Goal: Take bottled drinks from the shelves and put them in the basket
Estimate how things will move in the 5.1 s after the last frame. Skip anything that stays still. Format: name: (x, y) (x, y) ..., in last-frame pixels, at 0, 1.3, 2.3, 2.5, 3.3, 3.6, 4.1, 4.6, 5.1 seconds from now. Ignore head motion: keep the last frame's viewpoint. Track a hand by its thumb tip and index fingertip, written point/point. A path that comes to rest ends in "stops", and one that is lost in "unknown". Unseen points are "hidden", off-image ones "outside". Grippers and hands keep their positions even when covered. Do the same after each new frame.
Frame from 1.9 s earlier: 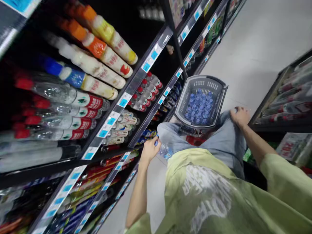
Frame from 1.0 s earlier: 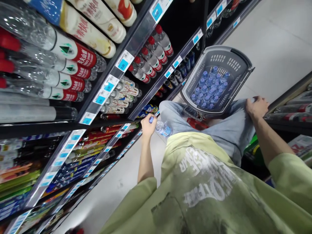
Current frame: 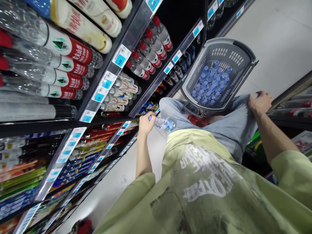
small blue-capped water bottle: (163, 124) (165, 121) (160, 122) (161, 121) (164, 120) (169, 118) (187, 98) (201, 80) (220, 57)
left hand: (154, 115)/(155, 118) (156, 115)/(158, 116) (152, 116)/(154, 115) (153, 113)/(153, 116) (156, 111)/(155, 116) (166, 107)/(163, 113) (185, 94)/(182, 94) (200, 75)/(196, 76) (223, 52)/(220, 52)
right hand: (250, 96)/(256, 93) (251, 95)/(256, 93) (253, 96)/(256, 93) (253, 97)/(257, 93) (251, 95)/(256, 93) (252, 94)/(255, 93) (252, 92)/(254, 94) (249, 93)/(251, 93) (250, 89)/(250, 89)

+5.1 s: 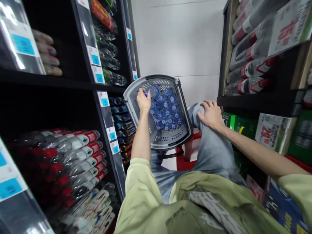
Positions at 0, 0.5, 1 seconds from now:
small blue-capped water bottle: (152, 96) (159, 94) hidden
left hand: (149, 92)/(147, 92) (157, 91)/(155, 87) (163, 98)/(160, 87)

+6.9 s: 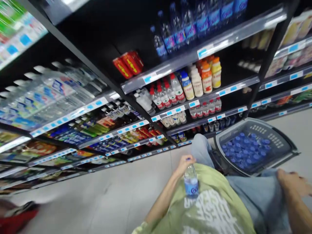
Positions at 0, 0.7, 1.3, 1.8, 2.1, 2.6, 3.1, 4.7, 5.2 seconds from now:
small blue-capped water bottle: (191, 180) (195, 173) (194, 174) (196, 173) (195, 174) (197, 173) (198, 173) (200, 170) (209, 185)
left hand: (197, 160)/(191, 165) (193, 157)/(198, 160) (191, 160)/(197, 160) (194, 158)/(201, 161) (195, 160)/(197, 163) (195, 160)/(200, 160) (197, 160)/(204, 160) (195, 158)/(198, 157) (190, 154)/(199, 156)

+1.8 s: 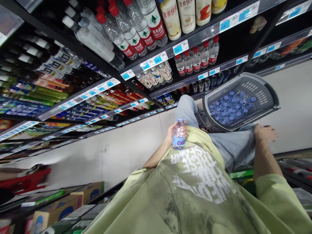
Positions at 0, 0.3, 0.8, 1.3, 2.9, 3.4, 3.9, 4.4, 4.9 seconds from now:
small blue-capped water bottle: (179, 135) (178, 135) (179, 134) (181, 134) (183, 131) (190, 146) (193, 156) (197, 169) hidden
left hand: (178, 121)/(184, 123) (178, 123)/(181, 125) (178, 123)/(184, 123) (181, 123)/(188, 122) (179, 121)/(182, 120) (172, 118)/(182, 120) unknown

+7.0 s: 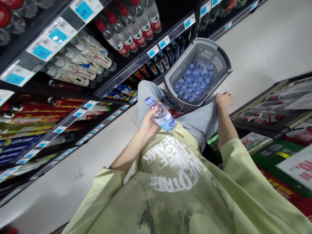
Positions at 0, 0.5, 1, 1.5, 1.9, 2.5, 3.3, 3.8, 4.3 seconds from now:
small blue-capped water bottle: (161, 115) (177, 96) (176, 86) (179, 82) (180, 89) (186, 94) (191, 85) hidden hidden
left hand: (158, 105)/(160, 106) (179, 88)/(174, 88) (177, 83)/(172, 80) (178, 81)/(176, 78) (177, 90)/(175, 88) (183, 97)/(183, 95) (190, 85)/(188, 83) unknown

